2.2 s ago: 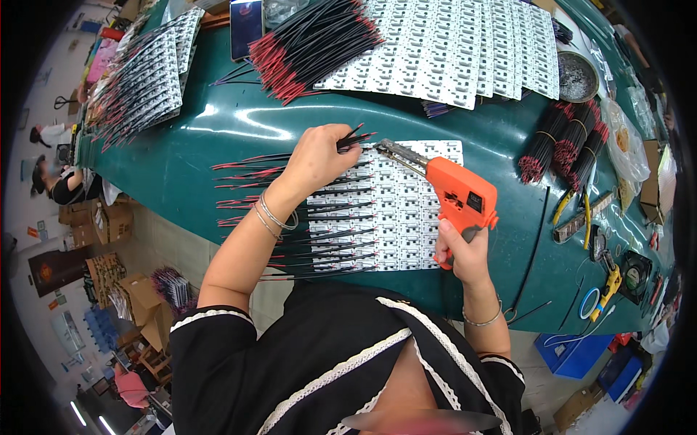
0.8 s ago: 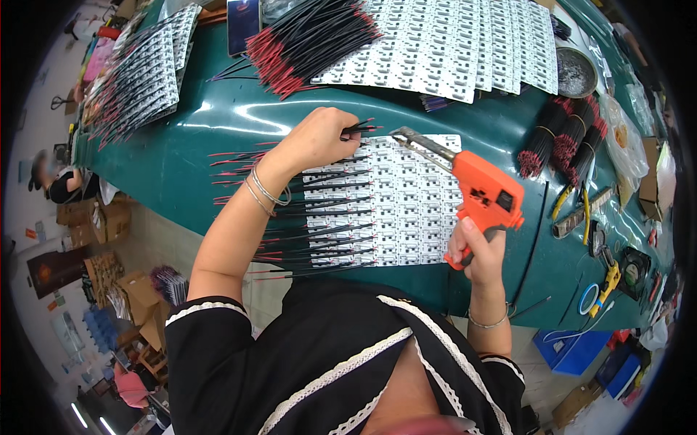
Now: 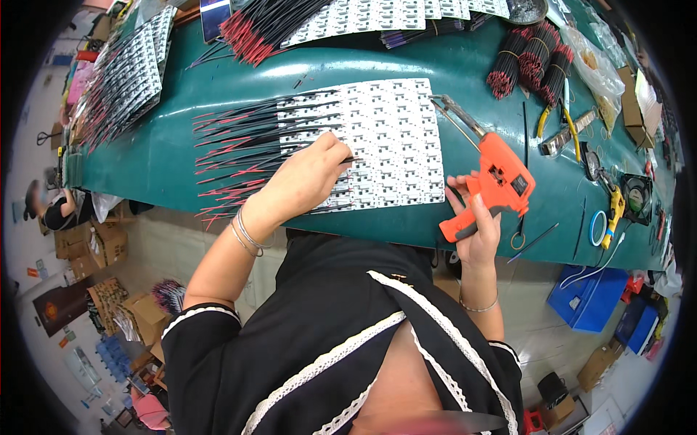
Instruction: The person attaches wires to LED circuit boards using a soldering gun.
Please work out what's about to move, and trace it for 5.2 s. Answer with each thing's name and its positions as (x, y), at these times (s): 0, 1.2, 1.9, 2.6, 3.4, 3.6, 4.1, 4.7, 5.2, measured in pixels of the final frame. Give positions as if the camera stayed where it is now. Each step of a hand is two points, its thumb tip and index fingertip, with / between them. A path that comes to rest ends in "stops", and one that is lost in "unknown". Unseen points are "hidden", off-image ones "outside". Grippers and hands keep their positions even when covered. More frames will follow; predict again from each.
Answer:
orange soldering gun: (501, 172) (451, 255) (456, 257) (462, 257) (455, 258) (464, 256) (467, 247) (462, 244) (460, 242)
small bunch of red-tipped black wires: (342, 161) (350, 199) (352, 196) (353, 197) (351, 193) (351, 195) (344, 180) (348, 182) (347, 186)
left hand: (344, 167)/(345, 157) (354, 204)/(356, 194) (356, 201)/(356, 192) (359, 201)/(359, 191) (358, 200)/(356, 190) (359, 201)/(357, 190) (353, 185)/(350, 177) (357, 188)/(351, 180) (357, 190)/(352, 184)
right hand: (476, 197)/(477, 173) (434, 284)/(435, 266) (439, 285)/(438, 281) (445, 285)/(442, 270) (437, 284)/(439, 268) (446, 283)/(440, 267) (449, 276)/(443, 271) (445, 274)/(441, 249) (443, 275)/(440, 260)

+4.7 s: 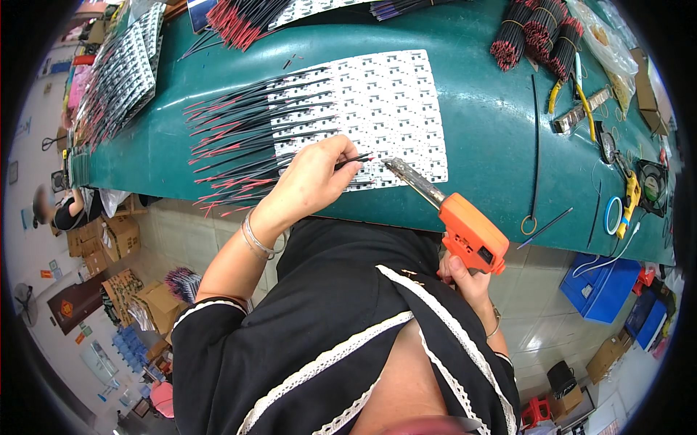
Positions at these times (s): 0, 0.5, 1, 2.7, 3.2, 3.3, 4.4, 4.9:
orange soldering gun: (470, 226) (468, 225) (462, 222) (475, 214) (464, 209) (462, 209) (465, 209) (480, 201)
small bunch of red-tipped black wires: (346, 162) (347, 166) (349, 166) (341, 150) (347, 153) (347, 152) (350, 151) (342, 148)
right hand: (451, 259)/(448, 232) (449, 260)/(447, 243) (445, 253)/(443, 248) (457, 246)/(450, 228) (448, 239)/(444, 235) (447, 239)/(444, 238) (450, 240)/(446, 236) (460, 233)/(456, 210)

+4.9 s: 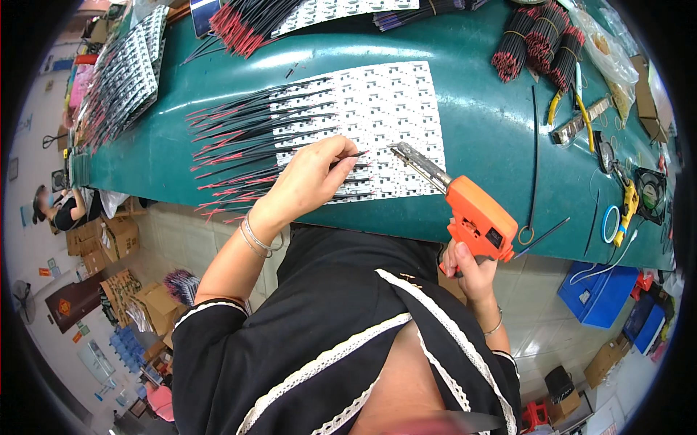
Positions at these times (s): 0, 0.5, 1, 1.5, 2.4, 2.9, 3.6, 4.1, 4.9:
orange soldering gun: (478, 212) (466, 206) (458, 202) (464, 202) (462, 204) (478, 199) (487, 194) (487, 194) hidden
left hand: (355, 165)/(353, 159) (351, 153)/(351, 147) (355, 152)/(353, 150) (355, 151)/(353, 149) (358, 153)/(356, 150) (356, 153)/(354, 150) (298, 5)/outside (288, 0)/outside outside
right hand: (458, 244)/(454, 220) (446, 239)/(445, 222) (441, 236)/(441, 217) (449, 232)/(444, 227) (447, 233)/(444, 233) (460, 229)/(452, 213) (467, 222)/(461, 202) (465, 221)/(459, 200) unknown

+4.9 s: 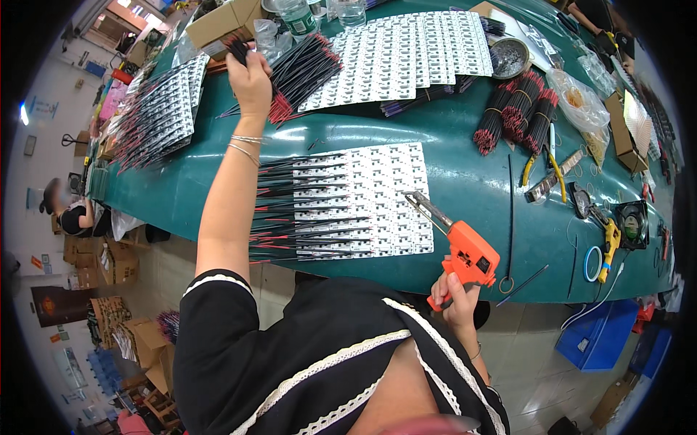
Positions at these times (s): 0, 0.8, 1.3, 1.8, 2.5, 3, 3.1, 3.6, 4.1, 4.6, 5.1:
orange soldering gun: hidden (459, 252) (451, 250) (444, 251) (449, 250) (456, 248) (460, 246) (458, 237) (449, 238) (451, 238) (445, 237)
thick bunch of red-tipped black wires: (242, 54) (348, 200) (350, 198) (354, 199) (356, 194) (359, 194) (359, 195) (349, 184) (351, 187) stops
left hand: (254, 49)/(255, 47) (355, 207)/(349, 201) (359, 205)/(352, 204) (359, 206)/(351, 205) (359, 206)/(354, 202) (360, 204)/(355, 202) (360, 205)/(355, 202) (355, 193)/(349, 186) (358, 196)/(349, 193) stops

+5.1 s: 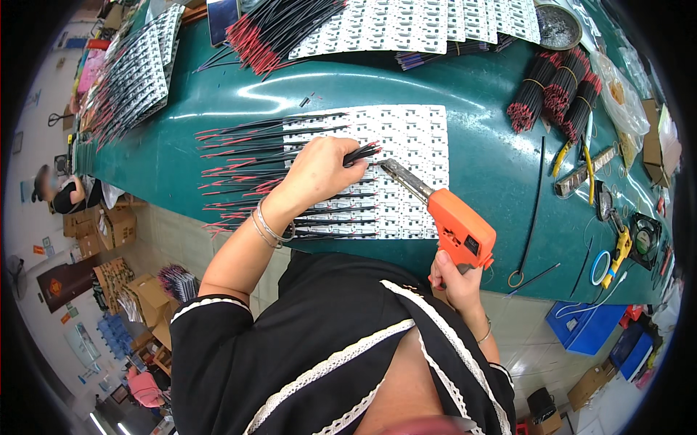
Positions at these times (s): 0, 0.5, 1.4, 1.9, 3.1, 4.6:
orange soldering gun: (458, 223) (465, 225) (480, 225) (482, 238) (458, 237) (461, 238)
white LED circuit board panel: (368, 172) (368, 172) (368, 172) (371, 191) stops
left hand: (362, 165)/(347, 161) (363, 163)/(349, 159) (364, 163)/(351, 158) (367, 170)/(363, 156) (370, 169)/(356, 162) (374, 165)/(364, 157)
right hand: (439, 250)/(438, 253) (445, 256)/(441, 246) (455, 255)/(451, 233) (455, 265)/(453, 242) (434, 265)/(435, 260) (438, 265)/(436, 257)

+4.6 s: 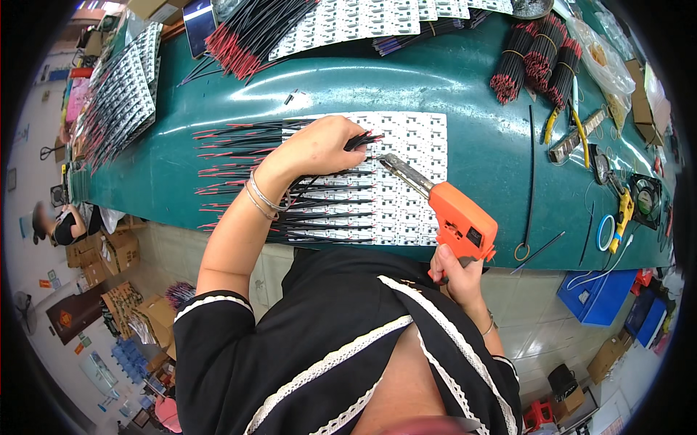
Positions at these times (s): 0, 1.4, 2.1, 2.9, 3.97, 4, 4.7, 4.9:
orange soldering gun: (461, 216) (470, 200) (461, 199) (461, 202) (477, 187) (477, 186) (466, 186) (462, 185)
thick bunch of red-tipped black wires: (356, 141) (349, 130) (353, 134) (355, 133) (344, 117) (344, 116) (350, 121) (350, 121)
left hand: (364, 154)/(354, 147) (363, 138)/(350, 134) (363, 141)/(352, 136) (366, 140)/(357, 134) (357, 123)/(349, 115) (356, 123)/(349, 116) (361, 130)/(346, 129) (361, 129)/(345, 128)
right hand: (441, 246)/(438, 239) (448, 234)/(446, 233) (443, 230)/(441, 234) (443, 234)/(441, 239) (456, 219)/(450, 204) (456, 219)/(450, 204) (449, 217)/(446, 226) (446, 215)/(444, 224)

